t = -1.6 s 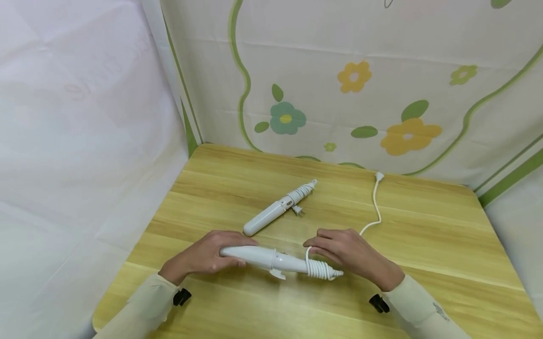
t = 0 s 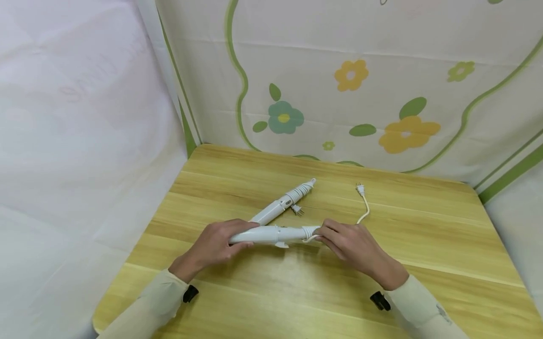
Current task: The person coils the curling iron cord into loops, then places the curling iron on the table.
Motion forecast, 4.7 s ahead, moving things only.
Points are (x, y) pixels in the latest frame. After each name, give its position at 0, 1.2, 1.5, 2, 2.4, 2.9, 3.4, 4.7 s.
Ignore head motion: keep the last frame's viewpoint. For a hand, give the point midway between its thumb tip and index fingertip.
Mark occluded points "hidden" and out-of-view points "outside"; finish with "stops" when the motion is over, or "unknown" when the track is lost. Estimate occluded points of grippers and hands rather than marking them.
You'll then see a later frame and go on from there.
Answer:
white curling iron with cord: (284, 234) (290, 234) (291, 226) (285, 229) (288, 250) (291, 254) (294, 241) (280, 218)
left hand: (255, 238) (259, 239) (262, 233) (259, 236) (263, 250) (260, 252) (262, 243) (257, 230)
right hand: (316, 240) (311, 249) (314, 244) (320, 240) (316, 246) (314, 245) (312, 247) (327, 238)

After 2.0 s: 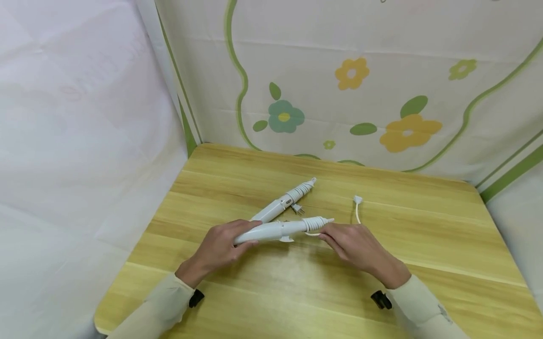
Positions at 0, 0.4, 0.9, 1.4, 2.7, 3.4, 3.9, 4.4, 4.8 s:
white curling iron with cord: (285, 229) (289, 250) (291, 253) (294, 240) (280, 217) (292, 264) (295, 235) (293, 220) (286, 219)
left hand: (259, 235) (263, 249) (260, 251) (262, 243) (257, 229) (262, 260) (262, 241) (265, 231) (261, 230)

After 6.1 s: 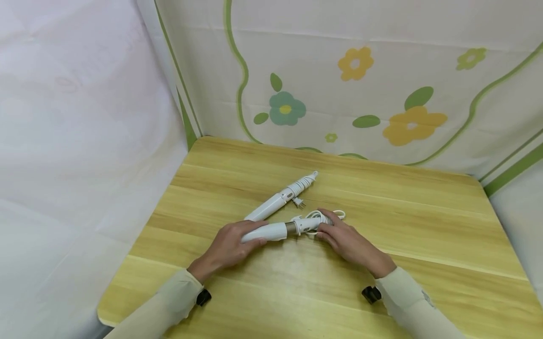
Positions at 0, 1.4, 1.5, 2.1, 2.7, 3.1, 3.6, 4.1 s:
white curling iron with cord: (294, 227) (296, 220) (296, 220) (294, 222) (295, 224) (295, 223) (294, 225) (272, 202)
left hand: (266, 233) (268, 229) (268, 228) (268, 234) (271, 235) (273, 235) (275, 238) (257, 223)
right hand: (318, 236) (319, 224) (318, 225) (316, 226) (315, 229) (314, 229) (312, 233) (310, 237)

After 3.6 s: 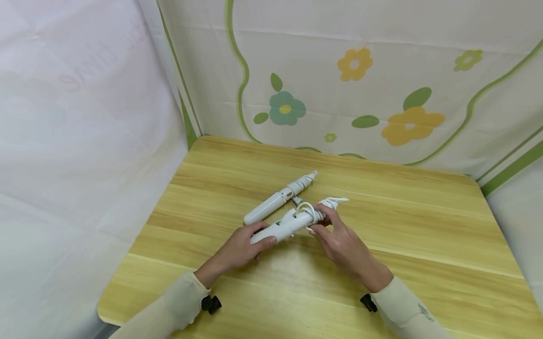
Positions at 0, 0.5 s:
white curling iron with cord: (294, 223) (272, 201)
left hand: (275, 236) (258, 221)

